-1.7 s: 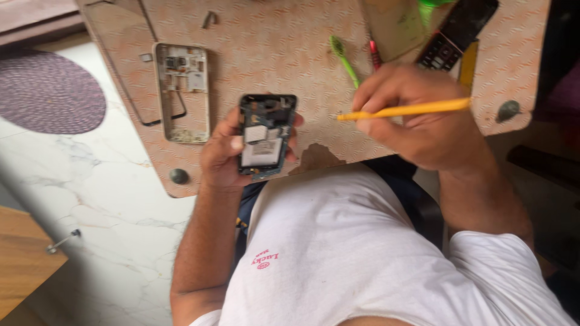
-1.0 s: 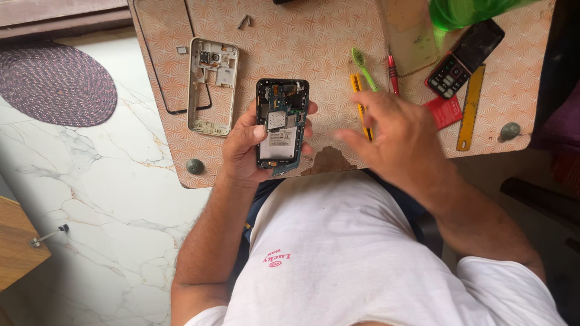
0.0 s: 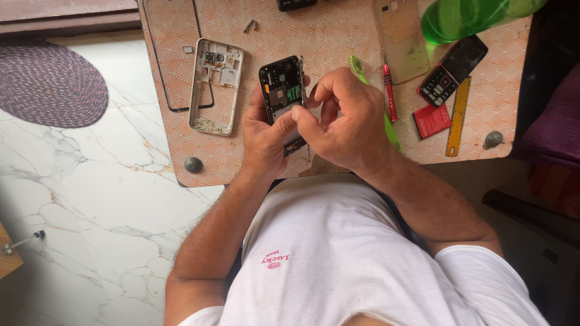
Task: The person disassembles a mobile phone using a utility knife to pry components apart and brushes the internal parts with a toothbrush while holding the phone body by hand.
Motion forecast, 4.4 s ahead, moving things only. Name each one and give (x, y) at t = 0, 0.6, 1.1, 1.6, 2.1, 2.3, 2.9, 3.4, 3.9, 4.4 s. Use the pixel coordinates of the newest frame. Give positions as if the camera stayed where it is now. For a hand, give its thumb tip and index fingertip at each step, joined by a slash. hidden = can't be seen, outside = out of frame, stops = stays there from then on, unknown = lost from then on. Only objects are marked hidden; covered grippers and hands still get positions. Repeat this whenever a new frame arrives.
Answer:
opened smartphone body: (285, 104) (281, 106) (274, 106) (265, 113) (219, 110) (232, 106) (276, 113) (282, 119) (292, 119) (294, 110)
blue phone circuit board: (303, 83) (315, 86) (334, 84) (335, 80) (322, 65) (308, 64) (322, 65) (308, 60) stops
left hand: (298, 115)/(288, 81) (299, 114)/(285, 78) (279, 110)/(276, 79) (264, 108)/(272, 83) (170, 113)/(222, 83) (169, 107)/(233, 77) (205, 108)/(286, 88) (210, 103)/(293, 95) (225, 97)/(304, 96) (230, 96)/(303, 90)
right hand: (300, 109)/(321, 97) (324, 94)/(338, 89) (353, 87)/(368, 75) (356, 86)/(373, 78) (340, 66)/(355, 58) (324, 65)/(339, 60) (335, 65)/(354, 59) (346, 87)/(326, 63) (327, 94)/(322, 74) (324, 85)/(324, 74)

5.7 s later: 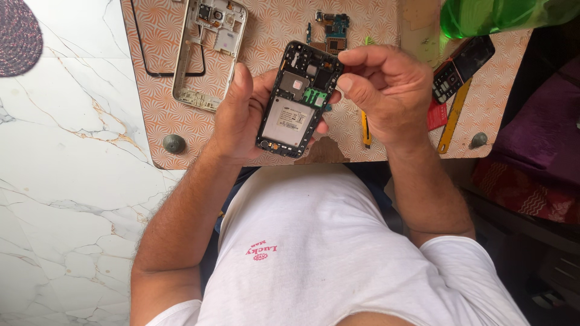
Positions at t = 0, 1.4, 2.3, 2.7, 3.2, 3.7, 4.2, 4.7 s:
opened smartphone body: (299, 100) (303, 106) (292, 87) (275, 77) (339, 69) (335, 58) (340, 58) (333, 50)
left hand: (234, 67)/(315, 78) (288, 110)/(320, 84) (244, 65)/(313, 70) (223, 89)/(297, 54) (289, 101)/(291, 57) (298, 75)/(294, 51) (300, 68)/(297, 53) (291, 54)/(292, 41)
right hand: (344, 80)/(345, 57) (344, 92)/(347, 66) (326, 107)/(354, 56) (278, 128)/(302, 73) (393, 95)/(326, 70) (392, 84)/(328, 72) (395, 81)/(323, 66) (388, 81)/(329, 56)

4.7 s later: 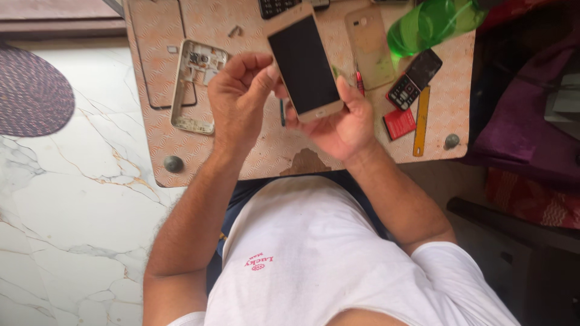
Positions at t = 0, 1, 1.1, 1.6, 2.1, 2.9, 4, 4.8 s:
opened smartphone body: (304, 63) (280, 81) (279, 83) (279, 83) (278, 84) (258, 81) (273, 101) (277, 108)
green toothbrush: (337, 72) hidden hidden hidden hidden (346, 88) (346, 79) (340, 102)
left hand: (272, 69)/(273, 62) (268, 96)/(288, 65) (265, 95)/(291, 67) (264, 92)/(291, 69) (265, 93)/(288, 69) (248, 84)/(265, 61) (259, 101)/(287, 76) (267, 118)/(291, 82)
right hand: (348, 79)/(301, 69) (311, 97)/(314, 69) (312, 98)/(314, 71) (307, 101)/(312, 77) (306, 102)/(313, 79) (334, 115)/(342, 101) (354, 89)/(348, 70) (359, 91)/(353, 90)

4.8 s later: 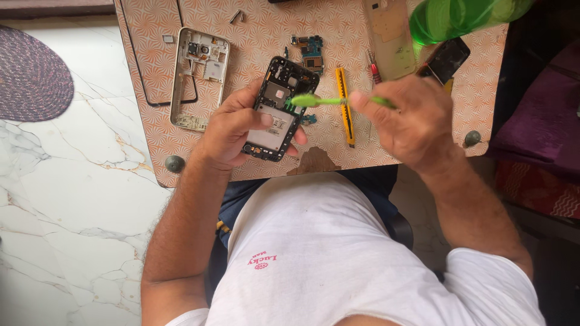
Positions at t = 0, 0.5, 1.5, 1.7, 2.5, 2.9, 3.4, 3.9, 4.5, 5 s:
opened smartphone body: (280, 110) (285, 112) (287, 126) (287, 128) (288, 128) (287, 123) (288, 121) (289, 117) (282, 105) (286, 129)
green toothbrush: (349, 101) (350, 85) (333, 96) (341, 93) (346, 68) (347, 76) (335, 77) (326, 92) (311, 115) (344, 77)
left hand: (269, 122)/(296, 81) (269, 137)/(298, 66) (282, 122)/(305, 90) (275, 106)/(310, 101) (272, 101)/(309, 106) (273, 98)/(306, 102) (282, 104)/(301, 89) (287, 127)/(305, 95) (209, 85)/(303, 80) (226, 84)/(307, 80)
right hand: (370, 91)/(363, 90) (365, 86)/(350, 86) (354, 88)/(337, 86) (361, 89)/(347, 87) (367, 71)/(346, 68) (370, 82)/(346, 75) (372, 74)/(339, 71) (357, 81)/(329, 76) (335, 113)/(313, 106) (357, 80)/(346, 77)

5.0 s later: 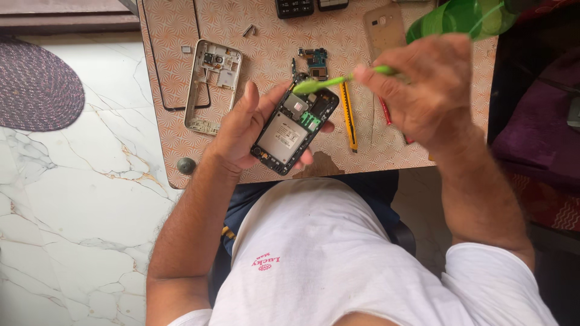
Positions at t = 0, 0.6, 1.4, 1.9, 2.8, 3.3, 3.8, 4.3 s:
opened smartphone body: (295, 125) (298, 129) (294, 112) (295, 107) (293, 109) (291, 105) (296, 110) (298, 112)
green toothbrush: (350, 77) (351, 77) (344, 94) (323, 110) (352, 81) (362, 77) (388, 78) (371, 90)
left hand: (243, 79)/(314, 83) (246, 85)/(317, 88) (242, 80)/(301, 69) (243, 78)/(297, 65) (244, 79)/(301, 65) (240, 74)/(299, 60) (245, 83)/(305, 70) (247, 90)/(305, 69)
right hand: (362, 80)/(352, 76) (367, 77)/(353, 77) (363, 97)/(340, 92) (353, 108)/(330, 100) (372, 80)/(357, 73) (381, 83)/(366, 78) (419, 75)/(395, 74) (400, 82)/(383, 79)

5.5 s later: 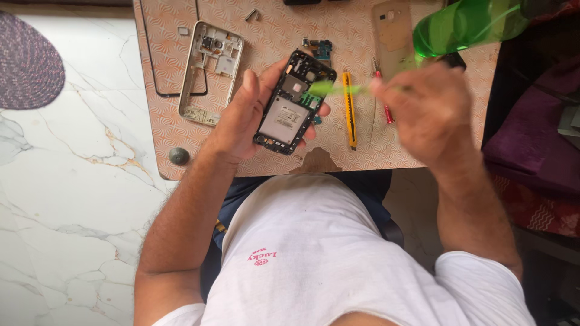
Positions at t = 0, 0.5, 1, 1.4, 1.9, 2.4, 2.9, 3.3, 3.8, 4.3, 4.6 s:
opened smartphone body: (295, 102) (293, 102) (297, 86) (302, 91) (301, 89) (300, 87) (300, 86) (313, 100) (278, 73) (287, 85) (288, 92)
green toothbrush: (365, 89) (337, 83) (356, 91) (347, 91) (319, 117) (319, 118) (346, 115) (331, 134) (327, 128) (356, 94) (365, 76)
left hand: (242, 71)/(304, 55) (242, 70)/(306, 56) (238, 58)/(298, 38) (240, 57)/(307, 41) (229, 45)/(305, 40) (229, 48)/(310, 37) (237, 66)/(310, 41) (270, 152)/(317, 63) (204, 97)/(284, 28) (206, 68)/(299, 46) (217, 67)/(307, 53)
right hand: (386, 92)/(370, 89) (366, 85)/(342, 82) (384, 91)/(368, 90) (370, 98)/(350, 98) (348, 108)/(327, 104) (352, 118)/(330, 113) (367, 116)/(350, 112) (359, 128)/(344, 126) (356, 121)/(340, 119) (379, 96)/(363, 88) (377, 88)/(365, 86)

